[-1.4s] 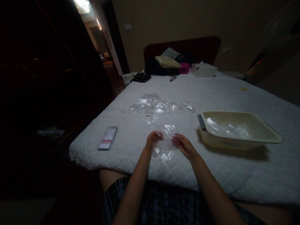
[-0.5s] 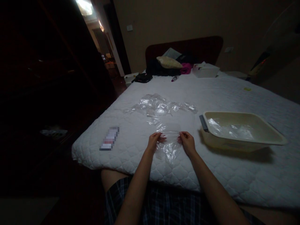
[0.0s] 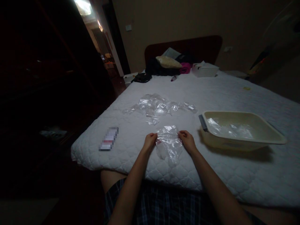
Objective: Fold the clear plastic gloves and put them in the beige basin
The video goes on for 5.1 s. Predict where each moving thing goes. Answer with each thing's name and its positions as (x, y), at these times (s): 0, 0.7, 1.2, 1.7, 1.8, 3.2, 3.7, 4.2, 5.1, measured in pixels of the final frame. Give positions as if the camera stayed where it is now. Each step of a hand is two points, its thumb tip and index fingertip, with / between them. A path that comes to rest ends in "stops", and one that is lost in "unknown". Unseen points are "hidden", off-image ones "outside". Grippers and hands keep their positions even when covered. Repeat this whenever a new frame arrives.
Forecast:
left hand: (159, 134)/(158, 137) (159, 139)/(160, 135) (159, 145)/(159, 135) (159, 148)/(157, 137) (158, 147)/(156, 138) (157, 146)/(159, 145) (156, 147)/(159, 146) (159, 146)/(160, 145) (159, 147)/(159, 145)
right hand: (179, 133)/(179, 133) (183, 131)/(183, 132) (183, 132)/(183, 132) (182, 131)/(184, 132) (182, 131)/(184, 132) (179, 154)/(182, 153) (184, 152)/(183, 151) (182, 155)/(184, 148) (184, 143)/(183, 142)

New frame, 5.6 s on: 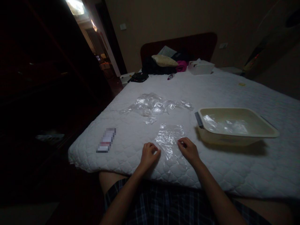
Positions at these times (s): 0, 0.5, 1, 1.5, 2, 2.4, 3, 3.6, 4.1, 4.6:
left hand: (159, 151)/(158, 151) (155, 160)/(155, 156) (151, 155)/(153, 150) (156, 150)/(159, 147) (157, 150)/(159, 149) (157, 151)/(159, 148) (157, 150)/(159, 149) (157, 151)/(160, 144) (157, 151)/(161, 148) (157, 151)/(161, 147)
right hand: (179, 143)/(179, 143) (179, 142)/(177, 142) (180, 141)/(178, 140) (180, 141)/(180, 141) (159, 170)/(160, 168) (163, 160)/(161, 160) (169, 142)/(167, 140) (170, 141)/(167, 141) (174, 160)/(169, 158) (173, 171)/(169, 171)

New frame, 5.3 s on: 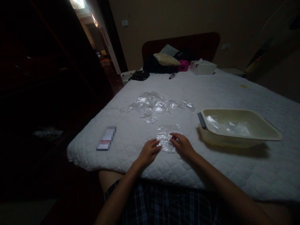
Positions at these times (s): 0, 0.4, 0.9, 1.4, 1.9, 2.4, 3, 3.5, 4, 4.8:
left hand: (158, 151)/(163, 147) (158, 151)/(163, 147) (158, 150)/(162, 146) (160, 153)/(165, 147) (171, 157)/(173, 150) (172, 157)/(173, 146) (171, 157)/(173, 146) (171, 157)/(172, 145) (171, 157)/(172, 146) (168, 156)/(170, 142)
right hand: (172, 140)/(170, 135) (169, 142)/(169, 141) (171, 139)/(170, 139) (186, 159)/(183, 156) (191, 167)/(185, 164) (191, 164)/(184, 161) (178, 140)/(175, 134) (175, 136)/(173, 132) (176, 133)/(175, 131) (177, 148)/(175, 144)

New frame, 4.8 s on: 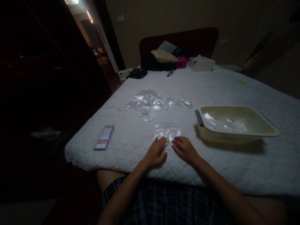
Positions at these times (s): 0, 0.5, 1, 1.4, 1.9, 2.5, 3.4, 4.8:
left hand: (166, 154)/(167, 141) (151, 138)/(153, 136) (152, 146)/(155, 142) (151, 133)/(152, 131) (156, 129)/(155, 129) (156, 132)/(156, 129) (155, 133)/(155, 132) (151, 134)/(154, 134)
right hand: (174, 146)/(172, 143) (175, 142)/(174, 138) (183, 147)/(178, 143) (184, 132)/(183, 131) (179, 127)/(179, 128) (180, 132)/(179, 129) (181, 135)/(180, 135) (178, 136)/(177, 136)

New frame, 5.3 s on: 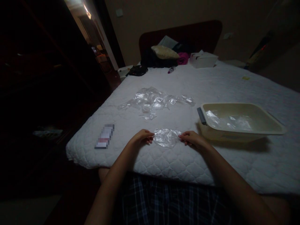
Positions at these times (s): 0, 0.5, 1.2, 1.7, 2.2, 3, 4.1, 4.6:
left hand: (155, 135)/(153, 137) (156, 138)/(153, 137) (155, 138)/(154, 136) (155, 138)/(153, 136) (152, 140)/(154, 140) (156, 144)/(157, 143) (158, 158)/(161, 146) (158, 158)/(160, 145)
right hand: (178, 136)/(182, 139) (179, 131)/(180, 138) (177, 138)/(178, 137) (177, 139)/(177, 136) (180, 140)/(177, 141) (185, 139)/(179, 133) (172, 154)/(170, 140) (174, 149)/(173, 136)

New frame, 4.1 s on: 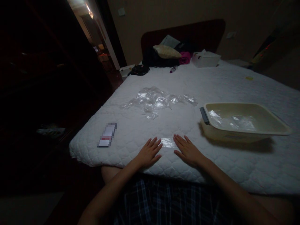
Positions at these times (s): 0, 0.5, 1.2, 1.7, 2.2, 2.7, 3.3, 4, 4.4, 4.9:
clear plastic glove: (168, 142) (168, 142) (169, 141) (167, 144) (172, 150) (172, 146) (172, 140) stops
left hand: (160, 157)/(164, 145) (160, 157)/(162, 144) (160, 157)/(162, 144) (154, 149)/(157, 142) (166, 151)/(170, 149) (167, 150)/(169, 149) (168, 143)/(167, 147) (166, 148)/(170, 143) (166, 149)/(169, 143) (167, 147)/(168, 138)
right hand: (174, 153)/(172, 139) (177, 149)/(175, 136) (167, 149)/(161, 145) (171, 151)/(166, 150) (179, 153)/(173, 151) (177, 151)/(175, 149) (177, 147)/(175, 142) (173, 150)/(169, 141) (175, 150)/(171, 140) (175, 145)/(171, 143)

